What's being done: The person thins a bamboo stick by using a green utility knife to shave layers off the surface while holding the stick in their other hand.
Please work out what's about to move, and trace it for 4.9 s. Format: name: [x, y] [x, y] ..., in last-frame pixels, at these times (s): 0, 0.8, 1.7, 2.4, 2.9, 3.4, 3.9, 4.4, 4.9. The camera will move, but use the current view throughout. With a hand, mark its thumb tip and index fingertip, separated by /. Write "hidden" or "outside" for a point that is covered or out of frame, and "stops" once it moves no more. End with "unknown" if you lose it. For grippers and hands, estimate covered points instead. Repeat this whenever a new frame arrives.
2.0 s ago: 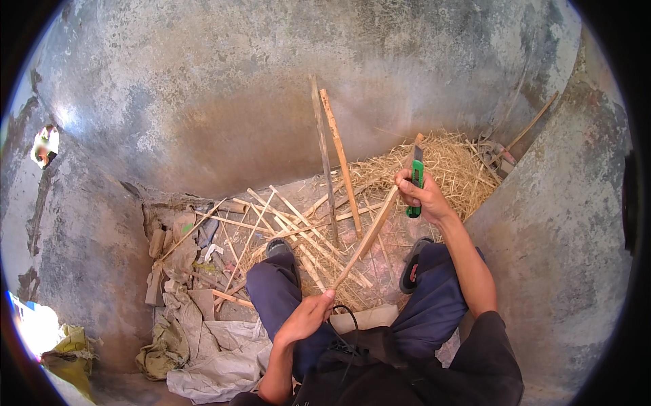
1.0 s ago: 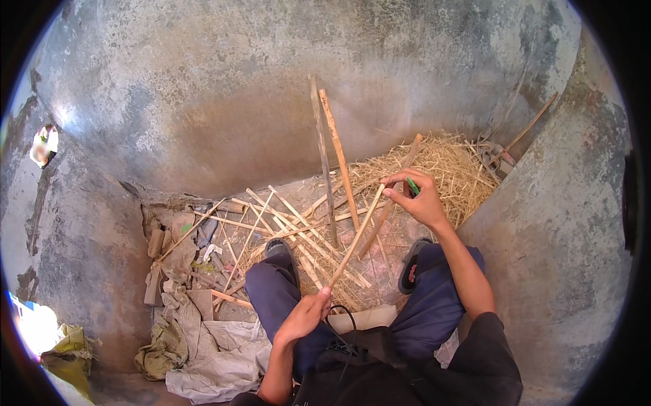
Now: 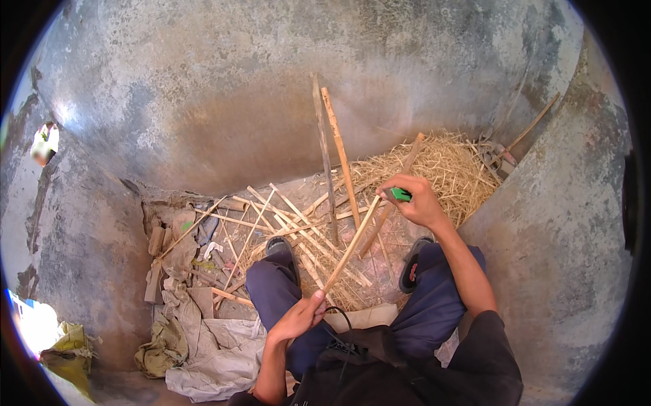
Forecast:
green utility knife: [399, 194] [381, 199] [378, 187] [388, 181] [390, 185] [388, 189] [405, 185] [421, 182] [418, 187]
left hand: [318, 289]/[314, 317] [322, 284]/[322, 311] [320, 282]/[318, 310] [323, 280]/[321, 300] [323, 282]/[318, 308] [321, 285]/[320, 313] [321, 305]/[321, 319] [319, 287]/[315, 316] [315, 288]/[314, 316]
right hand: [385, 197]/[379, 188] [376, 203]/[379, 198] [374, 190]/[378, 183] [382, 184]/[385, 179] [382, 189]/[387, 184] [380, 192]/[383, 188] [456, 133]/[456, 139] [404, 184]/[401, 171] [422, 178]/[412, 168]

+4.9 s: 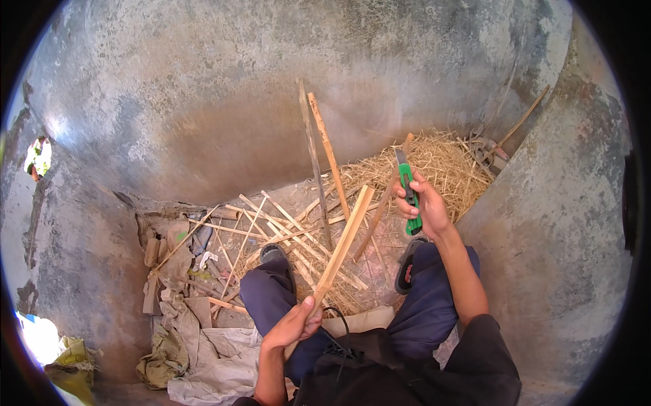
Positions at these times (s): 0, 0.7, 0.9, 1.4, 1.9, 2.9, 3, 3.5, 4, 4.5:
flat bamboo stick: [334, 264] [325, 264] [326, 265] [325, 264] [325, 264] [345, 231] [343, 229] [340, 226] [341, 224] [336, 252]
green utility knife: [408, 190] [396, 180] [397, 179] [398, 179] [398, 179] [350, 262] [350, 263] [346, 268] [344, 266] [415, 194]
left hand: [308, 294]/[309, 322] [303, 292]/[304, 320] [303, 293]/[304, 320] [302, 293]/[304, 320] [302, 293]/[303, 320] [325, 281]/[321, 298] [327, 279]/[322, 293] [331, 276]/[323, 288] [327, 274]/[323, 291] [325, 291]/[321, 304]
right hand: [411, 181]/[400, 171] [402, 192]/[392, 162] [402, 190]/[394, 159] [400, 189]/[394, 160] [400, 188]/[392, 160] [346, 271]/[354, 254] [345, 273]/[353, 256] [342, 278]/[348, 261] [342, 274]/[349, 257] [408, 194]/[409, 192]

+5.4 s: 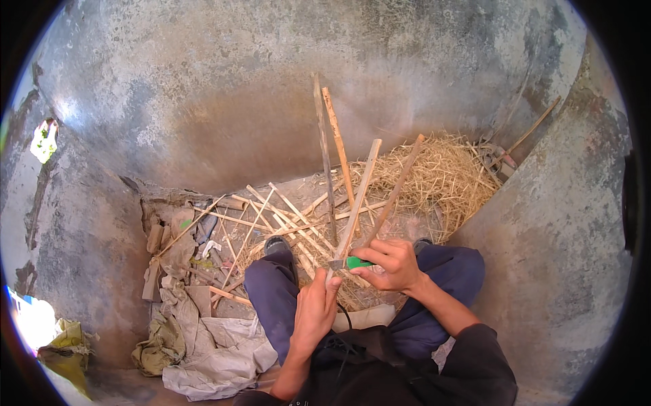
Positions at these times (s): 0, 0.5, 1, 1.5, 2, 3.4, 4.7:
flat bamboo stick: [351, 225] [354, 228] [362, 243] [356, 242] [339, 232] [337, 217] [341, 217]
green utility knife: [356, 263] [375, 233] [393, 219] [386, 207] [373, 174] [344, 255] [345, 249]
left hand: [337, 275]/[329, 282] [341, 276]/[330, 284] [346, 287]/[334, 295] [339, 285]/[336, 298] [325, 271]/[326, 287] [329, 269]/[320, 273] [326, 266]/[334, 287]
right hand: [351, 272]/[356, 255] [364, 245]/[372, 233] [383, 226]/[390, 214] [380, 215]/[386, 203] [367, 179]/[372, 169] [341, 266]/[347, 249] [341, 259]/[348, 243]

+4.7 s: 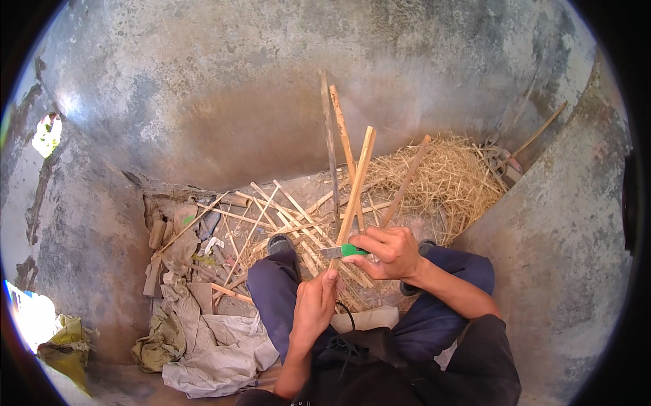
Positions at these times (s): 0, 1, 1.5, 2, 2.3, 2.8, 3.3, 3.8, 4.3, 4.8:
flat bamboo stick: [348, 218] [347, 241] [345, 244] [332, 249] [338, 239] [347, 226] [344, 224] [341, 225] [343, 234] [346, 245]
green utility knife: [351, 251] [378, 203] [381, 187] [419, 162] [379, 203] [353, 249] [354, 244] [353, 242] [371, 207] [386, 177]
left hand: [331, 268]/[339, 289] [328, 284]/[333, 306] [328, 285]/[332, 309] [313, 290]/[324, 309] [319, 284]/[329, 300] [328, 276]/[335, 298] [326, 273]/[332, 297] [326, 272]/[333, 297] [327, 278]/[332, 303] [329, 283]/[332, 306]
right hand: [347, 261]/[355, 245] [368, 209]/[376, 198] [373, 192]/[381, 184] [411, 158]/[411, 161] [371, 209]/[378, 200] [346, 258]/[357, 244] [348, 254]/[357, 240] [347, 250]/[358, 237] [361, 216]/[369, 206] [377, 180]/[383, 172]

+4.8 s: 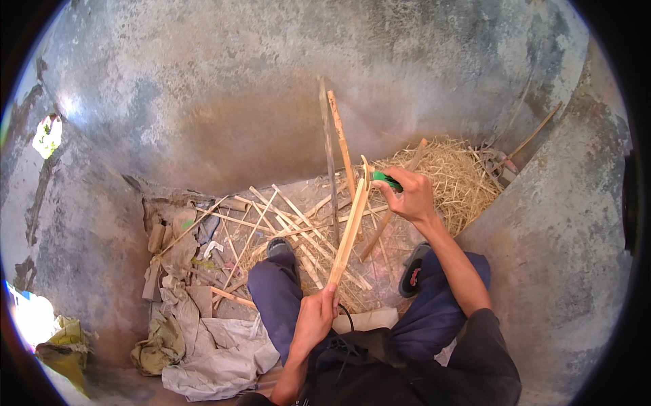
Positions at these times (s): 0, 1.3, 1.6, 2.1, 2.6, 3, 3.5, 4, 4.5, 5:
flat bamboo stick: [346, 246] [350, 249] [352, 253] [355, 257] [353, 260] [356, 263] [353, 261] [355, 262] [363, 254] [366, 252]
green utility knife: [384, 179] [407, 178] [410, 181] [411, 183] [405, 180] [427, 168] [413, 185] [408, 205] [377, 264] [370, 273]
left hand: [330, 282]/[333, 306] [324, 286]/[331, 312] [325, 287]/[331, 310] [338, 277]/[345, 288] [343, 278]/[341, 280] [343, 282]/[343, 277] [341, 285]/[339, 279] [343, 286]/[339, 302] [350, 284]/[343, 295] [351, 281]/[345, 289]
right hand: [375, 181]/[381, 174] [386, 185]/[380, 178] [389, 184]/[384, 184] [390, 186]/[388, 186] [390, 180]/[386, 185] [408, 166]/[407, 158] [391, 196]/[387, 188] [403, 211]/[401, 193] [369, 274]/[378, 258] [365, 279]/[373, 265]

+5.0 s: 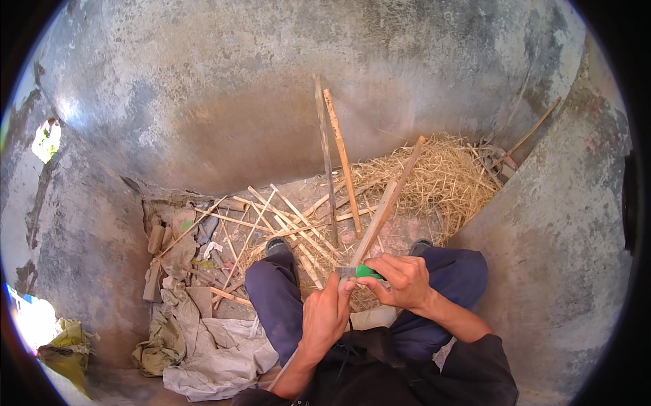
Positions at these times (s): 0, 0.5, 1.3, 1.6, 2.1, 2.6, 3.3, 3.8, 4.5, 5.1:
flat bamboo stick: [361, 251] [354, 259] [356, 249] [355, 245] [357, 260] [349, 256] [359, 264] [358, 257] [360, 269] [339, 264]
green utility knife: [365, 272] [379, 249] [364, 274] [360, 278] [390, 239] [387, 246] [402, 219] [376, 257] [406, 214] [406, 216]
left hand: [347, 281]/[340, 288] [343, 288]/[343, 286] [347, 287]/[340, 279] [350, 286]/[340, 273] [351, 293]/[344, 287] [341, 287]/[339, 279] [348, 295]/[345, 287] [341, 287]/[348, 284] [341, 300]/[346, 301] [323, 293]/[336, 295]
right hand: [361, 278]/[368, 264] [371, 257]/[380, 247] [359, 280]/[366, 268] [355, 287]/[362, 275] [380, 249]/[388, 240] [380, 252]/[388, 243] [394, 224]/[400, 218] [369, 266]/[377, 255] [398, 218]/[404, 211] [424, 240]/[406, 196]

